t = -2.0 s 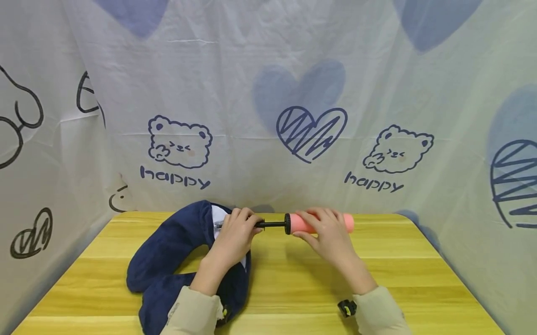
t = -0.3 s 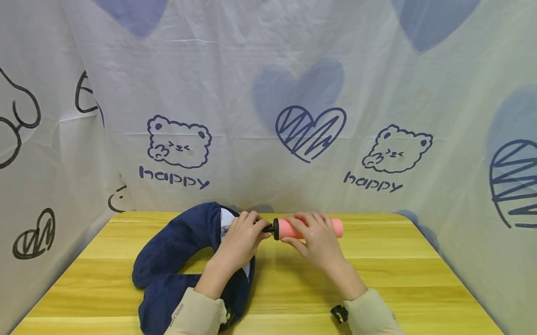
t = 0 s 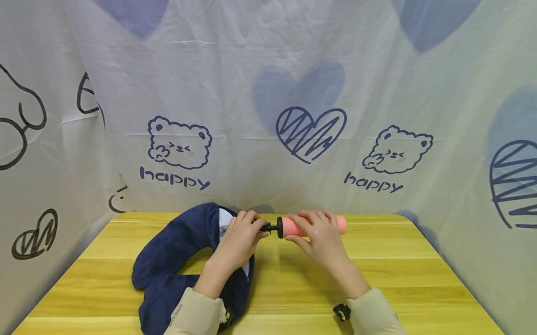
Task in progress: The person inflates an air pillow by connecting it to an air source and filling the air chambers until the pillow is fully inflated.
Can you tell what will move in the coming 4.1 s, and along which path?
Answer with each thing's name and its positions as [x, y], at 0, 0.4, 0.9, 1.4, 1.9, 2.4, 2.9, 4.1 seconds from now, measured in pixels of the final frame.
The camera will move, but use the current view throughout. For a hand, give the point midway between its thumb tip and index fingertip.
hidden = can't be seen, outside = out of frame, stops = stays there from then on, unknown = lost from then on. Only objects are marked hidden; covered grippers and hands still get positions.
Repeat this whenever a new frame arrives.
navy U-shaped inflatable neck pillow: [190, 235] [180, 235] [185, 236] [192, 236] [192, 235] [185, 233] [176, 235] [191, 233]
pink and black hand air pump: [289, 227] [303, 221] [297, 224] [285, 229] [286, 227] [298, 221] [307, 219] [286, 227]
left hand: [266, 227] [256, 221] [261, 223] [270, 229] [268, 227] [261, 221] [257, 220] [265, 224]
right hand: [285, 224] [298, 218] [293, 220] [282, 226] [283, 223] [294, 218] [300, 217] [282, 224]

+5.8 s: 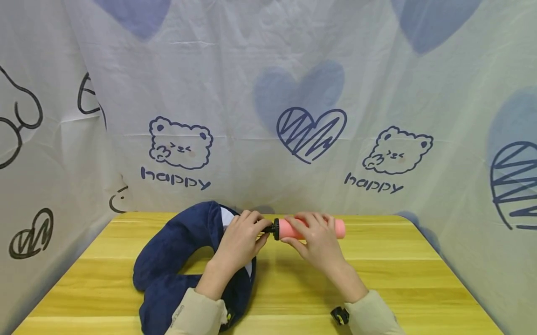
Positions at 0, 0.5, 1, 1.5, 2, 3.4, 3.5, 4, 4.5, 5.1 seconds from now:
navy U-shaped inflatable neck pillow: [190, 234] [190, 235] [179, 233] [167, 240] [187, 240] [171, 238] [167, 237] [183, 236] [189, 237] [185, 236]
pink and black hand air pump: [285, 229] [286, 227] [299, 221] [312, 219] [290, 232] [308, 219] [311, 218] [294, 227] [287, 230] [292, 227]
left hand: [268, 227] [266, 225] [257, 221] [247, 220] [266, 230] [250, 220] [247, 219] [263, 226] [269, 229] [264, 225]
right hand: [281, 225] [282, 224] [294, 219] [305, 217] [285, 227] [301, 217] [304, 216] [289, 223] [282, 226] [288, 224]

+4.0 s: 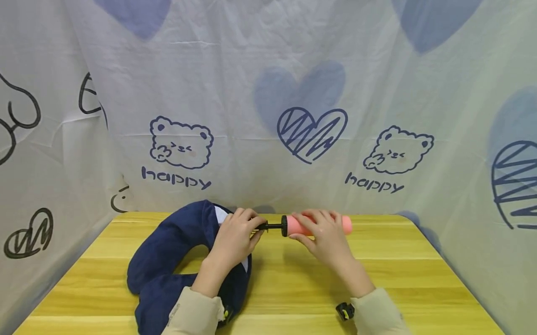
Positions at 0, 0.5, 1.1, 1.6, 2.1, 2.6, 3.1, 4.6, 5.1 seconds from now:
navy U-shaped inflatable neck pillow: [184, 234] [190, 234] [185, 233] [165, 233] [183, 234] [189, 233] stops
pink and black hand air pump: [294, 225] [287, 229] [292, 226] [310, 217] [292, 228] [286, 230] [289, 226] [287, 228] [290, 224]
left hand: [263, 224] [269, 227] [264, 223] [245, 216] [263, 225] [269, 226] [266, 224] [270, 226] [267, 223]
right hand: [289, 222] [282, 224] [288, 222] [304, 215] [288, 225] [282, 226] [285, 223] [281, 225] [287, 220]

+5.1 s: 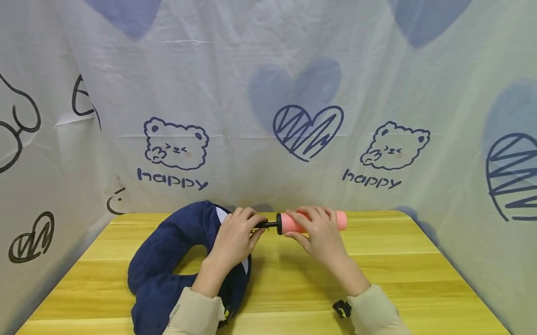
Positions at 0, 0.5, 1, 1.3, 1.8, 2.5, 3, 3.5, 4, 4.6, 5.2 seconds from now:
navy U-shaped inflatable neck pillow: [184, 234] [172, 237] [178, 235] [182, 235] [185, 235] [177, 235] [163, 235] [181, 234] [184, 234] [180, 235] [162, 236]
pink and black hand air pump: [288, 223] [302, 217] [293, 223] [287, 226] [284, 227] [293, 223] [308, 216] [288, 227] [285, 228] [290, 225] [309, 218]
left hand: [264, 223] [253, 219] [258, 222] [265, 225] [267, 227] [259, 223] [246, 218] [264, 226] [267, 227] [262, 225] [246, 219]
right hand: [284, 220] [297, 215] [290, 219] [282, 223] [280, 225] [288, 220] [301, 214] [283, 223] [279, 224] [286, 223] [303, 216]

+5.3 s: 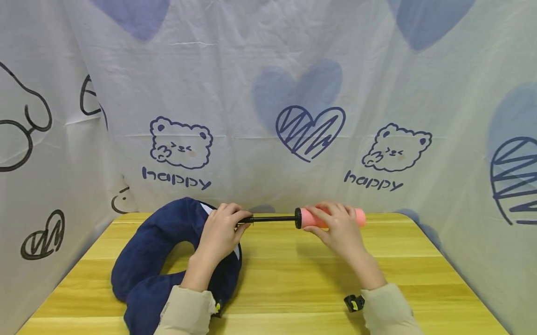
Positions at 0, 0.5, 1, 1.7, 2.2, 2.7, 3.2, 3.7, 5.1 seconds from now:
navy U-shaped inflatable neck pillow: [167, 232] [187, 231] [189, 233] [174, 233] [176, 230] [187, 232] [186, 232] [175, 231] [188, 232]
pink and black hand air pump: [307, 218] [288, 229] [287, 229] [304, 219] [300, 220] [287, 228] [289, 227] [302, 219] [286, 229]
left hand: [251, 218] [269, 227] [269, 228] [255, 220] [257, 220] [269, 227] [268, 226] [256, 220] [271, 227]
right hand: [301, 216] [284, 225] [283, 226] [299, 217] [296, 217] [283, 225] [285, 224] [297, 217] [282, 226]

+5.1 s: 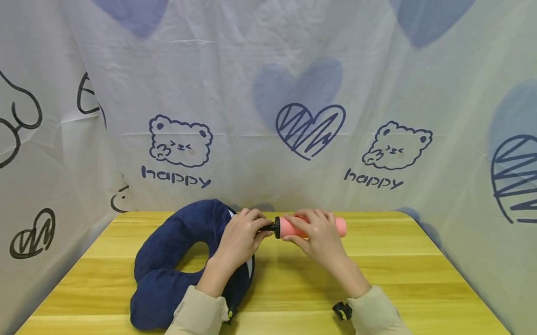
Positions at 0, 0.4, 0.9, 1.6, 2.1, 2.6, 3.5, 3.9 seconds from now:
navy U-shaped inflatable neck pillow: [188, 231] [188, 230] [179, 226] [165, 224] [183, 229] [187, 229] [172, 229] [172, 229]
pink and black hand air pump: [286, 227] [287, 226] [294, 219] [309, 211] [291, 225] [286, 225] [306, 216] [305, 216]
left hand: [270, 225] [270, 225] [261, 219] [246, 210] [267, 224] [270, 224] [254, 216] [256, 217]
right hand: [282, 225] [283, 224] [289, 217] [302, 209] [287, 222] [283, 223] [300, 214] [300, 214]

